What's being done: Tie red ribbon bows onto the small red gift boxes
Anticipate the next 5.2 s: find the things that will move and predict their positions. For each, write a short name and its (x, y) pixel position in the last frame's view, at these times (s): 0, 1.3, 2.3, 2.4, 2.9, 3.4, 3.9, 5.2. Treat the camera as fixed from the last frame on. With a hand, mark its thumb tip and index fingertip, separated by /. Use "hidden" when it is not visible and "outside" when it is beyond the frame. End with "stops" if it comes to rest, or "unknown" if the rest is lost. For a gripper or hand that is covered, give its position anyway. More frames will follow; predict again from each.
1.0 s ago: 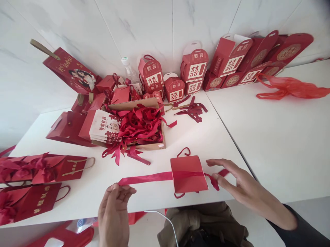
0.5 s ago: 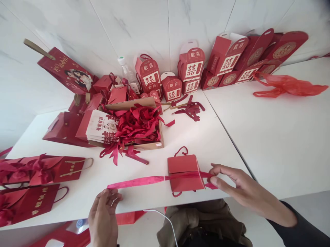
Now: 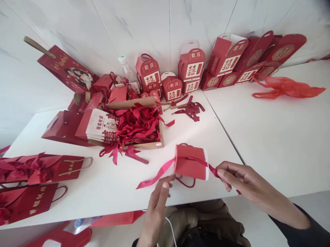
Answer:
small red gift box with cord handles: (191, 163) (193, 160) (197, 174) (198, 174) (198, 173) (199, 178) stops
red satin ribbon: (183, 158) (195, 159) (196, 171) (196, 171) (198, 167) (193, 171) (190, 183) (191, 178)
left hand: (165, 182)/(173, 181) (176, 158)/(180, 157) (189, 179)/(193, 180) (190, 176)/(194, 177) (202, 175)/(204, 169) (192, 169)/(200, 172) (198, 175)/(202, 176) (191, 174)/(194, 173)
right hand: (215, 170)/(225, 187) (225, 151)/(222, 164) (214, 165)/(223, 182) (216, 162)/(224, 179) (206, 166)/(214, 179) (204, 166)/(197, 168) (205, 166)/(198, 168) (198, 168)/(190, 170)

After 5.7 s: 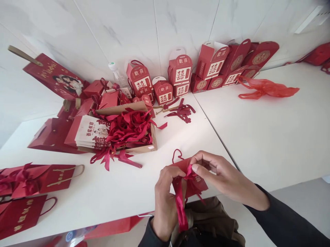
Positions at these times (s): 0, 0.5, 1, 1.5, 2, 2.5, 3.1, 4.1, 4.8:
small red gift box with cord handles: (189, 178) (188, 177) (187, 176) (187, 177) (187, 178) (187, 178) (185, 184) stops
left hand: (182, 178)/(184, 177) (185, 183)/(188, 184) (181, 184)/(185, 187) (176, 184)/(179, 185) (156, 184)/(162, 174) (170, 180)/(176, 179) (172, 174)/(166, 171) (154, 182)/(148, 176) (164, 182)/(156, 175)
right hand: (190, 163)/(193, 173) (197, 166)/(202, 177) (203, 172)/(222, 176) (208, 161)/(212, 166) (212, 157)/(210, 155) (198, 161)/(196, 169) (195, 171)/(192, 174) (195, 177)/(190, 172) (192, 183)/(183, 172)

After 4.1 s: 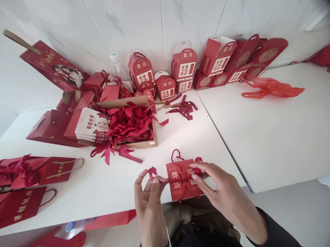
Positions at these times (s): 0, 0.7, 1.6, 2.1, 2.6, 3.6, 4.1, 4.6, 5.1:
red satin ribbon: (184, 179) (185, 178) (182, 172) (182, 179) (184, 185) (182, 182) (182, 175) stops
left hand: (155, 177)/(148, 171) (165, 177)/(156, 170) (185, 190)/(187, 172) (180, 185)/(177, 198) (186, 191)/(191, 184) (184, 191)/(194, 182) (185, 172)/(192, 184) (184, 169)/(193, 174) (183, 172)/(188, 171)
right hand: (195, 173)/(190, 168) (193, 179)/(184, 168) (193, 179)/(184, 180) (199, 180)/(191, 179) (192, 183)/(186, 186) (187, 176)/(182, 177) (189, 172)/(182, 167) (190, 173)/(185, 165) (188, 173)/(186, 172)

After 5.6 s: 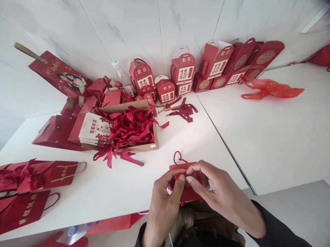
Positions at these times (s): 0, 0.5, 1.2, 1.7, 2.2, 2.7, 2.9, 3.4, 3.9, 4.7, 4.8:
left hand: (184, 173)/(188, 171) (181, 173)/(188, 172) (181, 183)/(186, 175) (178, 182)/(185, 177) (180, 183)/(186, 184) (175, 188)/(183, 188) (174, 188)/(180, 190) (168, 191)/(172, 192) (164, 191)/(169, 196) (176, 195)/(177, 187) (175, 194)/(179, 190)
right hand: (188, 174)/(188, 177) (191, 181)/(190, 186) (191, 179)/(186, 176) (188, 180)/(189, 185) (188, 177)/(191, 183) (193, 175)/(197, 183) (195, 170)/(198, 178) (199, 165)/(202, 172) (200, 165)/(203, 173) (191, 169)/(182, 157) (180, 174)/(171, 163)

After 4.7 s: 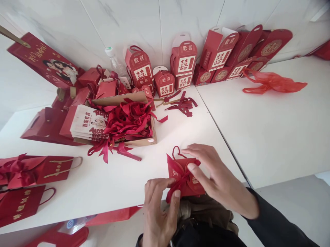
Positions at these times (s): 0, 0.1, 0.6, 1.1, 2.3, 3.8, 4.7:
left hand: (174, 190)/(174, 182) (173, 189)/(176, 185) (173, 187)/(178, 182) (173, 186)/(180, 183) (172, 185)/(178, 180) (168, 183)/(170, 184) (163, 187)/(162, 180)
right hand: (190, 165)/(181, 152) (178, 169)/(169, 158) (180, 169)/(176, 159) (180, 166)/(178, 167) (186, 164)/(185, 167) (203, 173)/(200, 175) (206, 171)/(200, 168)

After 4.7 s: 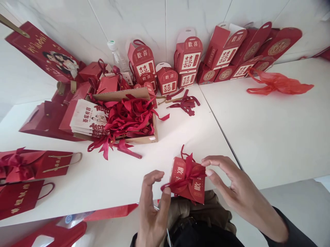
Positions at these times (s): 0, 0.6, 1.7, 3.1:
left hand: (163, 186)/(162, 178) (175, 188)/(179, 188) (164, 190)/(165, 196) (169, 181)/(172, 181)
right hand: (208, 171)/(202, 168) (192, 154)/(190, 157) (208, 144)/(205, 150) (203, 172)/(203, 176)

